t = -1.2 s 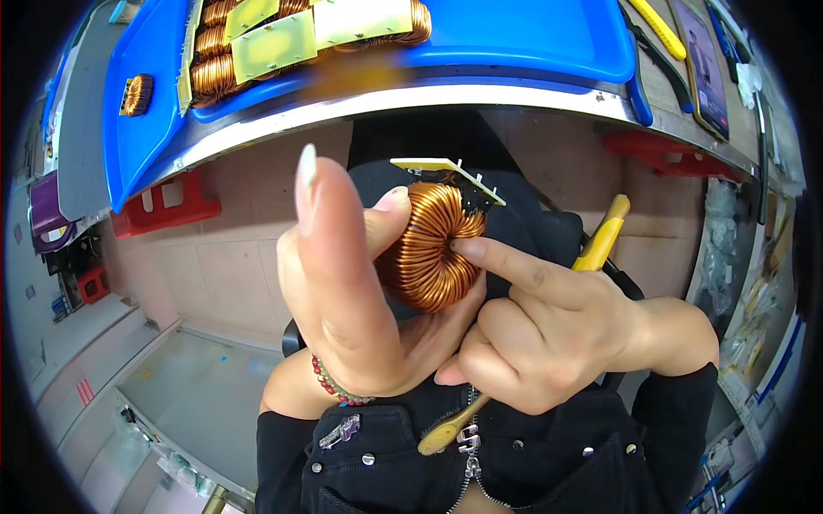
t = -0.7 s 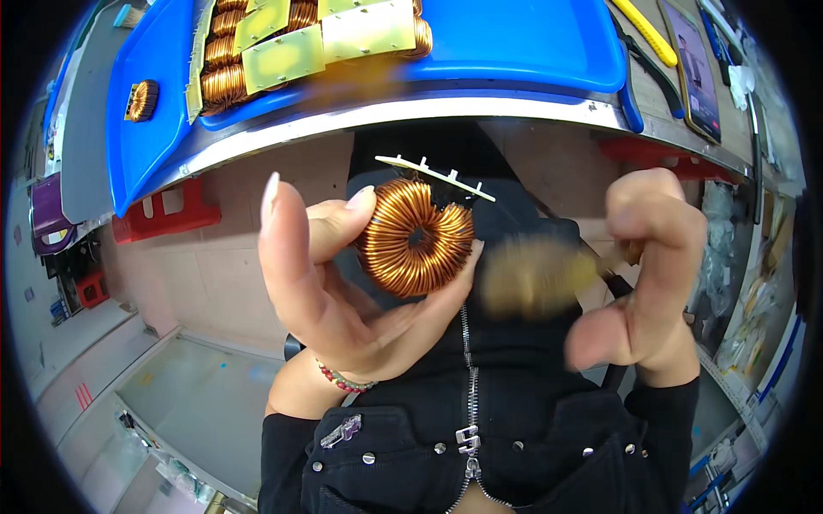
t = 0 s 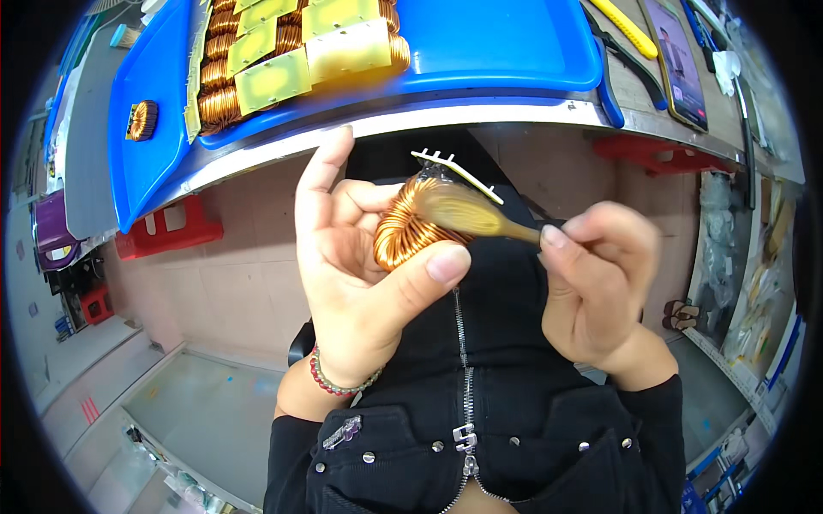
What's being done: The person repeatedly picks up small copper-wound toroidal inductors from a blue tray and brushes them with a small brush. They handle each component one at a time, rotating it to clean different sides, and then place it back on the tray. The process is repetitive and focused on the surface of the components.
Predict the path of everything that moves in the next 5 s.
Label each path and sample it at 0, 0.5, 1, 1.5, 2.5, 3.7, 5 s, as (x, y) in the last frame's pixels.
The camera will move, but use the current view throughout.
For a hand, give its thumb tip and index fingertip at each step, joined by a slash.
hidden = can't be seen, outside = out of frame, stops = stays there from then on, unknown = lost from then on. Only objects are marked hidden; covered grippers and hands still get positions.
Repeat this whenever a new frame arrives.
copper toroidal inductor with yellow base plate: (419, 221) (435, 220) (414, 201) outside outside stops
copper toroidal inductor with yellow base plate: (141, 121) (141, 121) (141, 121) (141, 121) (121, 161) (428, 272) (398, 236)
small brush with yellow handle: (521, 231) (614, 164) (584, 253) outside outside (550, 288) (506, 280)
left hand: (454, 258)/(353, 131) (430, 242)/(477, 288) (429, 236)/(446, 249) (305, 106)/(110, 68) (179, 175)/(86, 157) (351, 281)/(408, 170) (313, 244)/(394, 156)
right hand: (549, 245)/(549, 234) (651, 207)/(655, 181) (562, 284)/(568, 215) outside outside (446, 314)/(469, 208) (498, 278)/(522, 274)

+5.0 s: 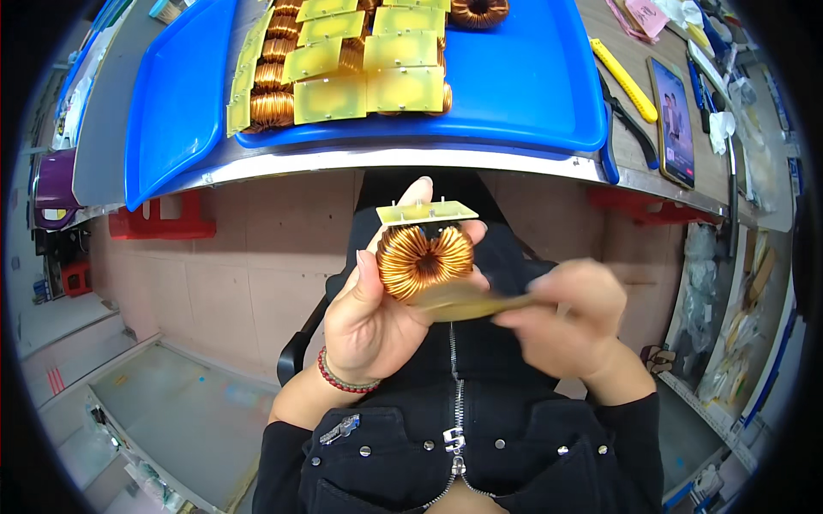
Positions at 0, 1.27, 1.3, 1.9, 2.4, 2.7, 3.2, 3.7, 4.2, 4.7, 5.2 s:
copper toroidal inductor with yellow base plate: (426, 254) (417, 255) (421, 257) (413, 258) (430, 250) (436, 244) (460, 262) (476, 248) (512, 36) (474, 19) (490, 19)
small brush with yellow handle: (508, 303) (513, 303) (490, 305) (566, 198) (509, 272) (547, 249) (517, 187) (581, 263) (524, 38) (465, 32) (709, 175)
left hand: (353, 251)/(425, 186) (434, 269)/(306, 225) (432, 268)/(302, 228) (451, 278)/(305, 187) (457, 275)/(366, 157) (475, 277)/(329, 152) (456, 279)/(476, 323) (477, 268)/(479, 285) (415, 175)/(318, 115) (316, 166)/(232, 124) (396, 217)/(348, 160)
right hand: (500, 302)/(523, 298) (545, 267)/(559, 257) (536, 277)/(547, 269) (573, 233)/(579, 228) (530, 290)/(524, 275) (554, 281)/(561, 250) (524, 236)/(494, 170) (556, 296)/(594, 227) (517, 67)/(520, 22) (477, 55)/outside (703, 225)/(707, 198)

